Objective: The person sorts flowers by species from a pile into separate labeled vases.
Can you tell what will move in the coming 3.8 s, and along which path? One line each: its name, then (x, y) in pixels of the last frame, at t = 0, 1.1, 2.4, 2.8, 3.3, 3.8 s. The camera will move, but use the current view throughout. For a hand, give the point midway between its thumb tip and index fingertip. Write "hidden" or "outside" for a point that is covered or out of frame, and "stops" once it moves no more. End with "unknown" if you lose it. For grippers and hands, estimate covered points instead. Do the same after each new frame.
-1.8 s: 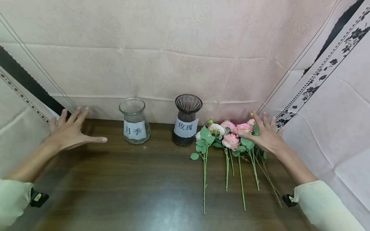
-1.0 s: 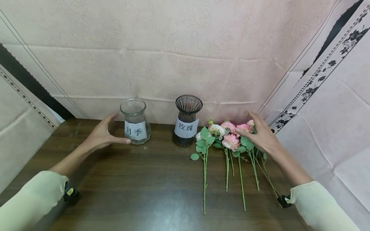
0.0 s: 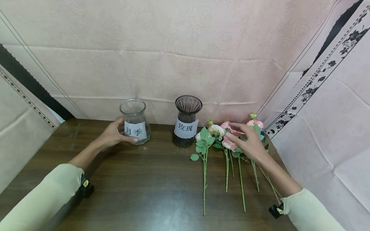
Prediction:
cream-white rose sprig: (207, 142) (207, 142) (206, 141) (206, 138) (212, 129) (232, 118)
right hand: (227, 129) (207, 159) (197, 166) (195, 161) (198, 149) (209, 131)

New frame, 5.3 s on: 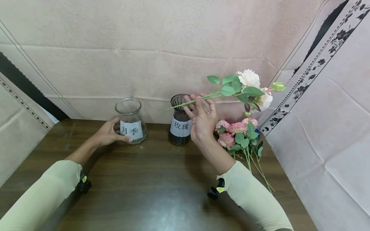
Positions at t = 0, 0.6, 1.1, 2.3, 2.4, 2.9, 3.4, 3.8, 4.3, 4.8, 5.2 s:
cream-white rose sprig: (234, 91) (213, 87) (197, 82) (154, 89) (155, 89) (154, 89) (146, 92) stops
right hand: (198, 94) (181, 89) (166, 87) (137, 102) (138, 103) (139, 104) (140, 113) (150, 122) (160, 133) (172, 137) (182, 137)

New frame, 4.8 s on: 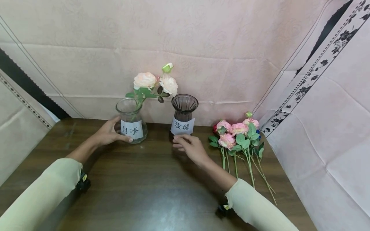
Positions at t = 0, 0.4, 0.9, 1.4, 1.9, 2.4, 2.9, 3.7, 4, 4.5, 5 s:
right hand: (172, 137) (182, 137) (193, 140) (207, 141) (220, 140) (229, 142) (237, 144) (253, 151) (255, 153) (251, 159) (243, 159)

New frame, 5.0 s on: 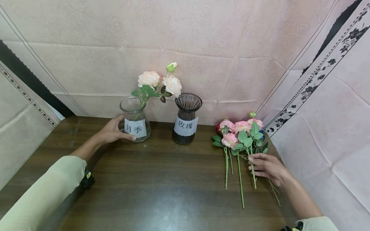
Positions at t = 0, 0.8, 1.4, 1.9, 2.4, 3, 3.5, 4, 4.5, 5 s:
pink rose sprig with green bud: (248, 139) (247, 136) (254, 128) (262, 122) (260, 117) (252, 113) (243, 112) (234, 110) (221, 107) (206, 103)
right hand: (247, 159) (242, 156) (240, 146) (241, 133) (238, 125) (226, 119) (218, 118) (209, 117) (196, 114) (180, 111)

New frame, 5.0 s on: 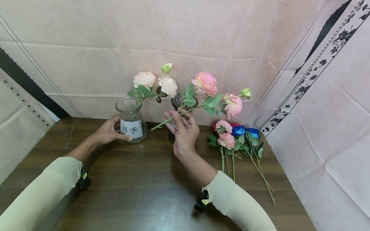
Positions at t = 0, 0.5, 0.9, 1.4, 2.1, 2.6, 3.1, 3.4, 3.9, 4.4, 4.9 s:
pink rose sprig with green bud: (201, 103) (188, 100) (185, 94) (185, 90) (167, 86) (158, 93) (156, 95) (155, 99) (148, 103) (132, 105) (132, 105)
right hand: (176, 111) (163, 106) (161, 99) (159, 93) (145, 93) (138, 103) (139, 102) (138, 106) (139, 109) (144, 124) (157, 134)

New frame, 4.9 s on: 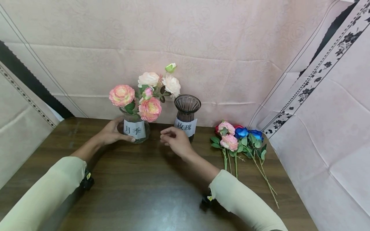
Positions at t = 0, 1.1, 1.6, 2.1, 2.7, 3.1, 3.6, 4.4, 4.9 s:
small pink rose sprig: (227, 142) (227, 142) (227, 142) (227, 142) (227, 142) (227, 142) (226, 143) (228, 140) (229, 135)
right hand: (159, 135) (182, 139) (196, 142) (212, 144) (226, 154) (225, 162) (219, 158) (220, 155) (221, 147)

